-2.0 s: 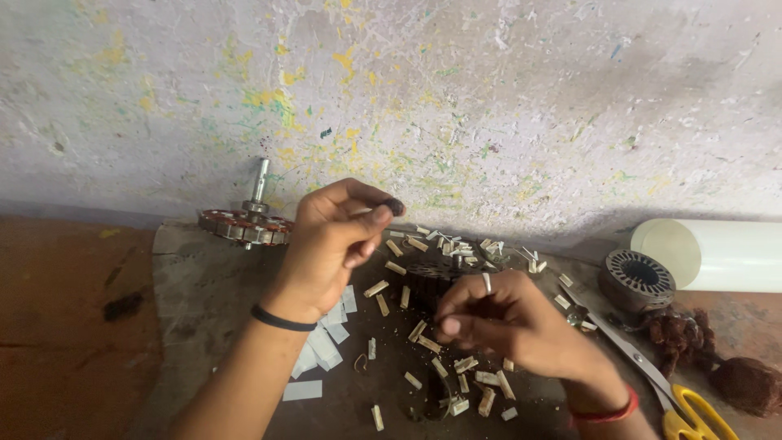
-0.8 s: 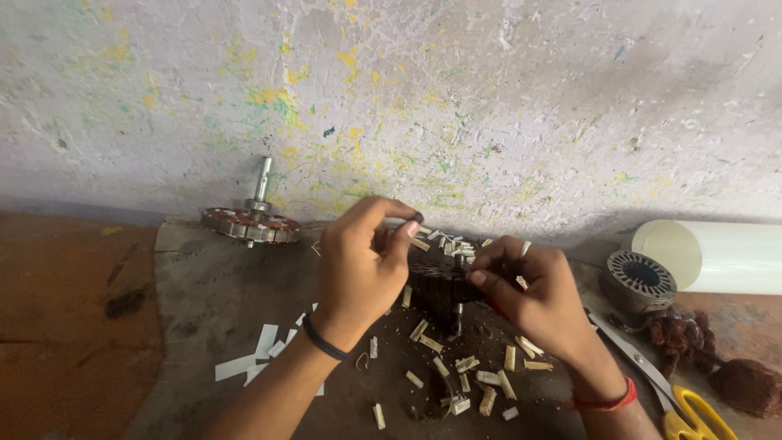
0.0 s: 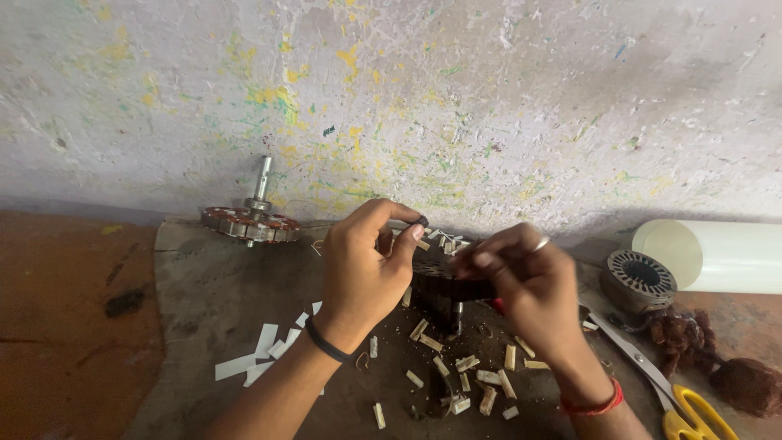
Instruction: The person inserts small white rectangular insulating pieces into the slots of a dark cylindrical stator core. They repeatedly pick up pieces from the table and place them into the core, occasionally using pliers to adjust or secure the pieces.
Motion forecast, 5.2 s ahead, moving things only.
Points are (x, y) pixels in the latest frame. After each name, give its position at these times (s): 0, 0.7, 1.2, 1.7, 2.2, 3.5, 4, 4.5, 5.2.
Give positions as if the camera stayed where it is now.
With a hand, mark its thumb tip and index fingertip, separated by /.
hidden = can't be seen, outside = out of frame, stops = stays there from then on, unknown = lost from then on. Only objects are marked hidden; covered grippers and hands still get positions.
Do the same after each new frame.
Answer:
small dark ball of wound wire: (422, 221) (386, 196) (339, 181) (346, 184) (349, 183) (355, 187) stops
left hand: (417, 225)/(412, 220) (384, 201)/(381, 195) (341, 186)/(332, 183) (348, 188)/(339, 185) (348, 189)/(342, 185) (356, 193)/(348, 188) stops
right hand: (483, 256)/(481, 252) (507, 276)/(487, 267) (443, 305)/(480, 329) (473, 260)/(472, 261) (489, 372)/(492, 378) (451, 310)/(450, 295) (527, 300)/(515, 301) (477, 305)/(497, 335) (448, 326)/(474, 331)

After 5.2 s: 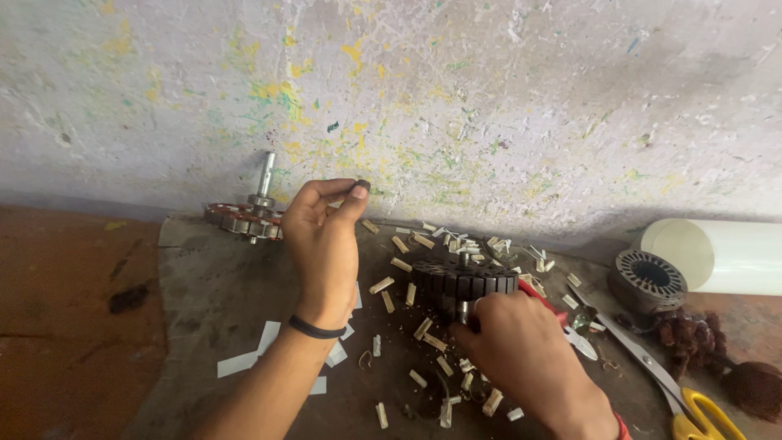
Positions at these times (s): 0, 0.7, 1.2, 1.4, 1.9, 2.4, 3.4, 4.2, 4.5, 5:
small dark ball of wound wire: (362, 186) (364, 185) (364, 185) (364, 188) (363, 186) (365, 188) (367, 189) (442, 231) (475, 260) (472, 256)
left hand: (362, 193)/(356, 186) (365, 193)/(357, 186) (365, 192)/(357, 186) (365, 191)/(357, 186) (364, 193)/(357, 188) (365, 194)/(358, 187) (367, 195)/(359, 188) (438, 237)/(436, 227) (467, 267)/(464, 252) (464, 264)/(462, 249)
right hand: (454, 328)/(479, 334) (466, 299)/(460, 290) (511, 247)/(509, 243) (539, 242)/(533, 238) (486, 338)/(498, 354) (438, 326)/(491, 350) (502, 264)/(495, 272) (496, 286)/(499, 272) (439, 296)/(452, 236) (445, 298)/(448, 273)

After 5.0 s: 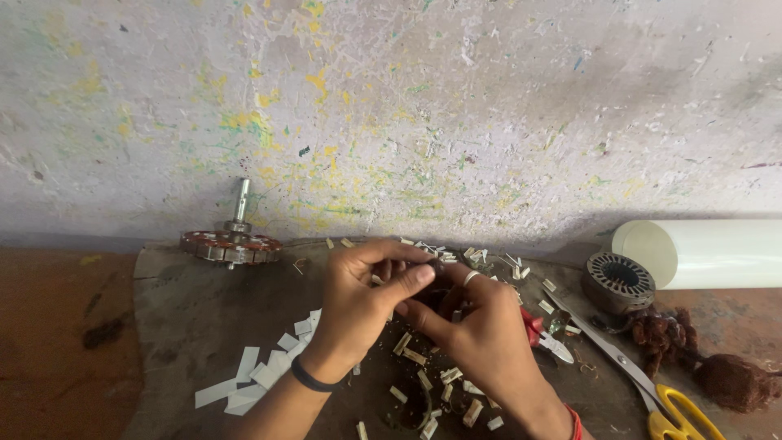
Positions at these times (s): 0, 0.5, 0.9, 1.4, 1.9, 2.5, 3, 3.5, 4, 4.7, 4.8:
small dark ball of wound wire: (435, 266) (434, 264) (433, 263) (450, 295) (451, 294) (448, 293) (453, 298) (454, 298) (447, 292) (438, 295) (446, 303)
left hand: (428, 275)/(426, 261) (428, 271)/(427, 260) (422, 268)/(420, 258) (438, 302)/(437, 286) (444, 301)/(440, 289) (438, 301)/(437, 287) (445, 302)/(441, 292) (448, 309)/(445, 297) (439, 294)/(436, 279) (425, 295)/(425, 278) (440, 310)/(436, 294)
right hand: (413, 308)/(416, 284) (408, 301)/(407, 296) (423, 300)/(420, 306) (467, 278)/(471, 266) (472, 277)/(472, 269) (454, 280)/(449, 267) (461, 279)/(461, 269) (462, 280)/(463, 271) (446, 295)/(445, 285) (455, 293)/(452, 288) (462, 282)/(461, 273)

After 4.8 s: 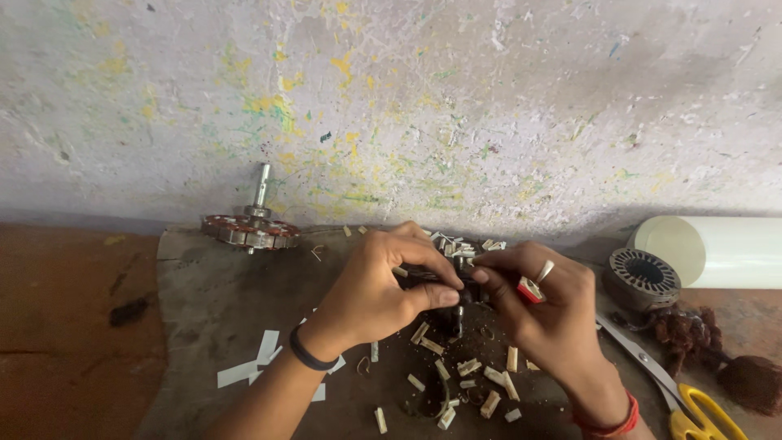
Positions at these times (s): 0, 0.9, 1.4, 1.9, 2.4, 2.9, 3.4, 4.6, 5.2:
small dark ball of wound wire: (464, 295) (462, 285) (450, 277) (441, 252) (447, 257) (462, 272) (465, 266) (475, 295) (437, 251)
left hand: (457, 302)/(454, 285) (452, 288)/(450, 276) (440, 277)/(440, 265) (435, 255)/(431, 248) (437, 260)/(435, 250) (454, 276)/(452, 263) (458, 275)/(460, 241) (468, 303)/(478, 285) (432, 260)/(440, 245)
right hand: (481, 274)/(480, 264) (485, 269)/(483, 265) (476, 287)/(471, 271) (450, 306)/(447, 288) (446, 303)/(440, 290) (467, 283)/(465, 260) (474, 274)/(462, 260) (467, 318)/(483, 306) (445, 291)/(446, 280)

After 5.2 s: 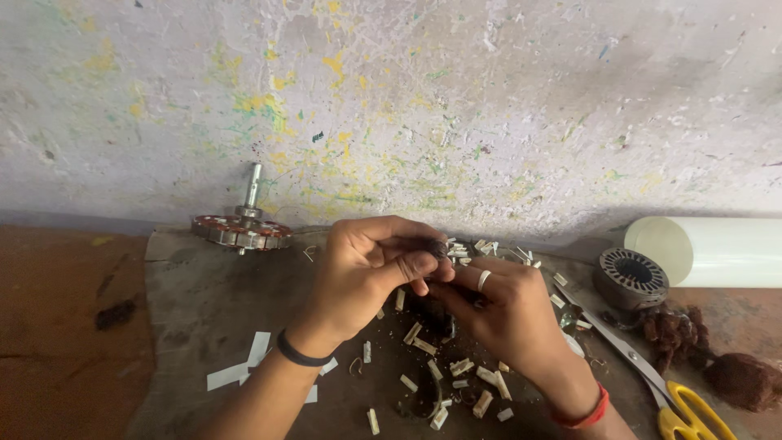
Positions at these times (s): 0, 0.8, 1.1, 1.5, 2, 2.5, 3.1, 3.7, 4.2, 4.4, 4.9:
small dark ball of wound wire: (435, 251) (417, 230) (376, 205) (346, 201) (266, 153) (226, 157) (312, 182) (325, 186) (336, 186) stops
left hand: (430, 260)/(438, 244) (413, 236)/(423, 222) (374, 218)/(384, 199) (340, 221)/(357, 202) (279, 162)/(274, 144) (235, 162)/(224, 151) (310, 184)/(304, 166) (322, 192)/(312, 170) (337, 192)/(328, 177) stops
right hand: (442, 291)/(444, 280) (473, 292)/(472, 298) (444, 329)/(435, 313) (494, 247)/(491, 243) (447, 331)/(430, 303) (446, 270)/(451, 253) (471, 291)/(469, 297) (519, 266)/(511, 276) (453, 297)/(466, 321) (458, 294)/(506, 334) (440, 313)/(441, 306)

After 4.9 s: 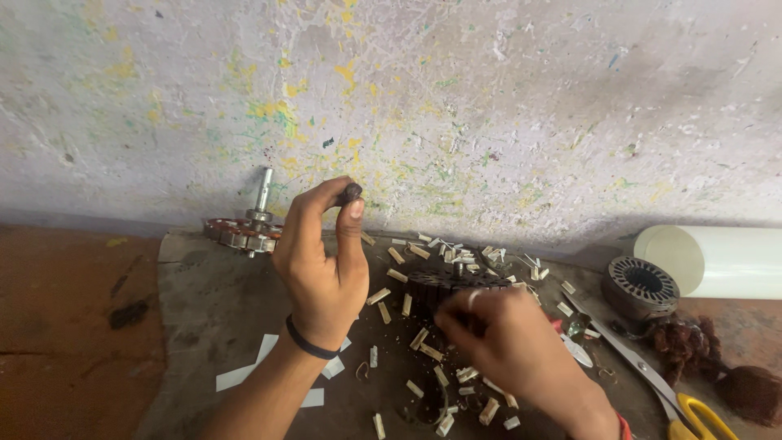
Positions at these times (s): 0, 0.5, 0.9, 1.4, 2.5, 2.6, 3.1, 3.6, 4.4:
small dark ball of wound wire: (352, 193) (353, 193) (350, 193) (351, 194) (358, 194) (358, 194) (358, 194) (395, 206) (458, 272)
right hand: (447, 319)/(448, 313) (490, 325)/(484, 341) (482, 296)/(471, 307) (486, 401)/(504, 414) (468, 343)/(443, 321) (469, 346)/(439, 324) (495, 267)/(482, 267) (483, 297)/(477, 276) (480, 295)/(480, 286)

